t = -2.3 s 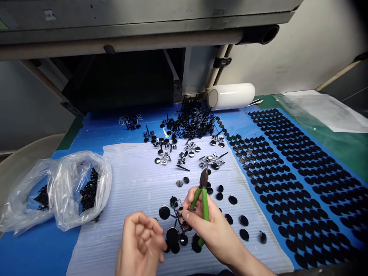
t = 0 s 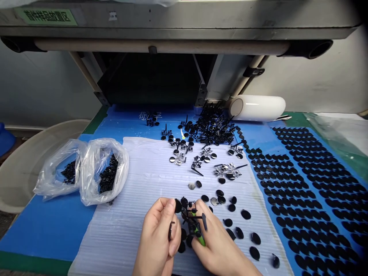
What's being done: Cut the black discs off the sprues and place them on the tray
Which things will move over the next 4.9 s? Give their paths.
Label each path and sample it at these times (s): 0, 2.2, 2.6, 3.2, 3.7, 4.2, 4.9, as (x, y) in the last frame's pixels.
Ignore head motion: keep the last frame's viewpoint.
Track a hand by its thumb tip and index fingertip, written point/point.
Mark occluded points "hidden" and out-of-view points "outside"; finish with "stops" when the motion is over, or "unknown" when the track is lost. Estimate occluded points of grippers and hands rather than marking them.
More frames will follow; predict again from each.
green-handled cutters: (195, 228) (230, 200) (230, 203) (205, 210) (194, 236) (194, 244) (194, 244)
small black plastic sprue: (190, 216) (140, 168) stops
black sprue with discs: (197, 163) (192, 200) (186, 211) (181, 212) (184, 217) (186, 225) (186, 232)
glossy black disc: hidden (180, 187) (172, 202) (168, 202) (171, 205) (171, 214) (172, 212)
large black disc: hidden (178, 207) (174, 226) (168, 218) (174, 230) (175, 243) (172, 239)
left hand: (172, 199)/(173, 218) (145, 212)/(141, 214) (161, 209)/(162, 197) (159, 198)/(164, 211) (168, 195)/(168, 218) (169, 205)/(166, 234) (171, 202)/(169, 228)
right hand: (202, 237)/(190, 225) (208, 202)/(218, 202) (206, 214)/(216, 211) (196, 218)/(198, 213) (202, 250)/(183, 233) (203, 260)/(184, 247) (204, 254)/(186, 240)

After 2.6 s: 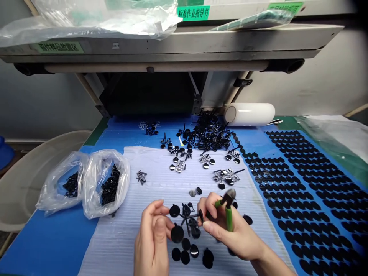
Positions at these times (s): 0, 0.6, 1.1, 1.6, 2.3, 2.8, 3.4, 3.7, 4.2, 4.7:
green-handled cutters: (228, 209) (206, 217) (198, 244) (198, 253) (197, 253) (202, 262) (196, 257) (186, 232) (174, 226) (164, 227)
black sprue with discs: (187, 219) (183, 220) (186, 225) (189, 233) (189, 240) (193, 248) (189, 243) (181, 217) (170, 209) (157, 206)
glossy black disc: (174, 210) (170, 210) (173, 213) (173, 222) (175, 220) (178, 229) (170, 226) (158, 218) (147, 217) (135, 218)
large black disc: (177, 234) (171, 227) (177, 238) (179, 251) (176, 247) (178, 259) (171, 257) (159, 251) (151, 248) (140, 245)
left hand: (164, 218)/(164, 206) (161, 207)/(166, 220) (170, 204)/(171, 227) (171, 214)/(169, 243) (173, 211)/(173, 237) (179, 216)/(175, 243) (172, 215)/(169, 243) (158, 210)/(165, 230) (147, 210)/(158, 227) (137, 213)/(147, 225)
right hand: (206, 221)/(216, 218) (197, 225)/(199, 220) (206, 259)/(186, 242) (207, 270)/(187, 256) (208, 262)/(190, 249) (204, 269)/(185, 254) (201, 264)/(195, 264) (192, 242)/(176, 224) (181, 236)/(170, 226) (172, 237)/(159, 229)

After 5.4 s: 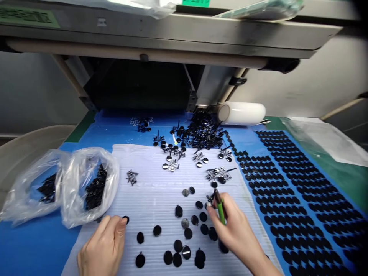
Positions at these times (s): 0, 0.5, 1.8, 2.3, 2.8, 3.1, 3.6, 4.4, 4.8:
green-handled cutters: (220, 207) (229, 185) (215, 220) (206, 262) (204, 265) (205, 266) (203, 263) (200, 262) (199, 258)
black sprue with discs: (210, 199) (219, 199) (194, 239) (183, 237) (181, 233) (181, 235) (181, 240) (183, 244) (184, 242)
left hand: (123, 220)/(122, 228) (185, 216)/(186, 209) (198, 255)/(186, 241) (186, 248)/(177, 233) (187, 250)/(177, 238) (188, 251)/(179, 240) (186, 255)/(178, 242) (188, 261)/(181, 248) (188, 257)/(181, 245)
right hand: (211, 207)/(215, 208) (220, 196)/(226, 196) (202, 244)/(208, 230) outside/(202, 260) outside/(200, 261) outside/(200, 262) (214, 270)/(205, 263) (209, 275)/(196, 256) (208, 267)/(199, 255)

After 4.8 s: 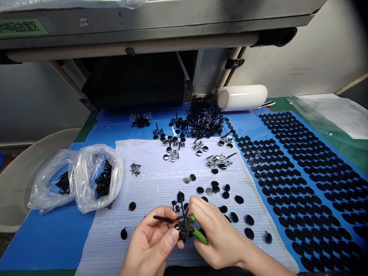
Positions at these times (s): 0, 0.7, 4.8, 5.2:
green-handled cutters: (196, 232) (198, 234) hidden (212, 208)
black sprue cluster with discs: (142, 120) (142, 120) (162, 169) (164, 175)
left hand: (179, 226)/(175, 218) (179, 227)/(173, 216) (155, 167)/(158, 170) (160, 176)/(163, 166)

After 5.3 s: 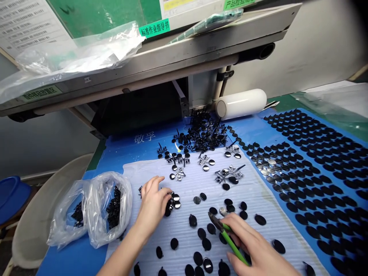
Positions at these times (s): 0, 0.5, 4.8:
green-handled cutters: (228, 237) (214, 260) (205, 272)
black sprue with discs: hidden (190, 269) (195, 247)
left hand: (168, 195)/(173, 192) (179, 247)/(189, 252) (169, 262)/outside
right hand: (236, 251)/(220, 222) outside/(194, 257) outside/(192, 266)

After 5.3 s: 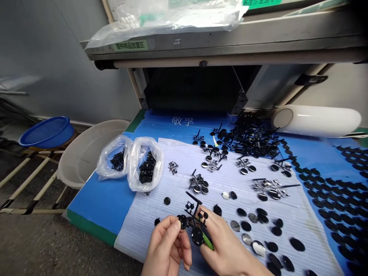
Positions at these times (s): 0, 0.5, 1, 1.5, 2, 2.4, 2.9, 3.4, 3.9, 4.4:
green-handled cutters: (204, 238) (173, 209) (186, 218) (227, 231) (226, 235) (211, 233) (202, 230) (183, 210) (202, 199) (215, 238)
black sprue with discs: (194, 213) (164, 191) (181, 176) (181, 176) (179, 173) (193, 201) (192, 214) (179, 210) (211, 246) (211, 246)
glossy black disc: (182, 222) (154, 202) (149, 204) (152, 205) stops
large black disc: (197, 236) (162, 205) hidden hidden hidden (188, 216) (182, 219) (167, 201) (135, 201) (144, 211)
left hand: (181, 218)/(180, 233) (151, 202)/(151, 209) (151, 203)/(149, 214) (165, 195)/(164, 200) (184, 185)/(183, 181) (190, 212)/(186, 209) (184, 214)/(183, 209) (165, 199)/(167, 196) (135, 198)/(134, 192) (146, 208)/(147, 207)
right hand: (210, 244)/(198, 231) (181, 218)/(175, 211) (201, 231)/(193, 224) (241, 252)/(222, 235) (240, 258)/(224, 242) (228, 254)/(209, 234) (215, 248)/(195, 231) (193, 222)/(186, 217) (209, 220)/(201, 212) (234, 264)/(211, 249)

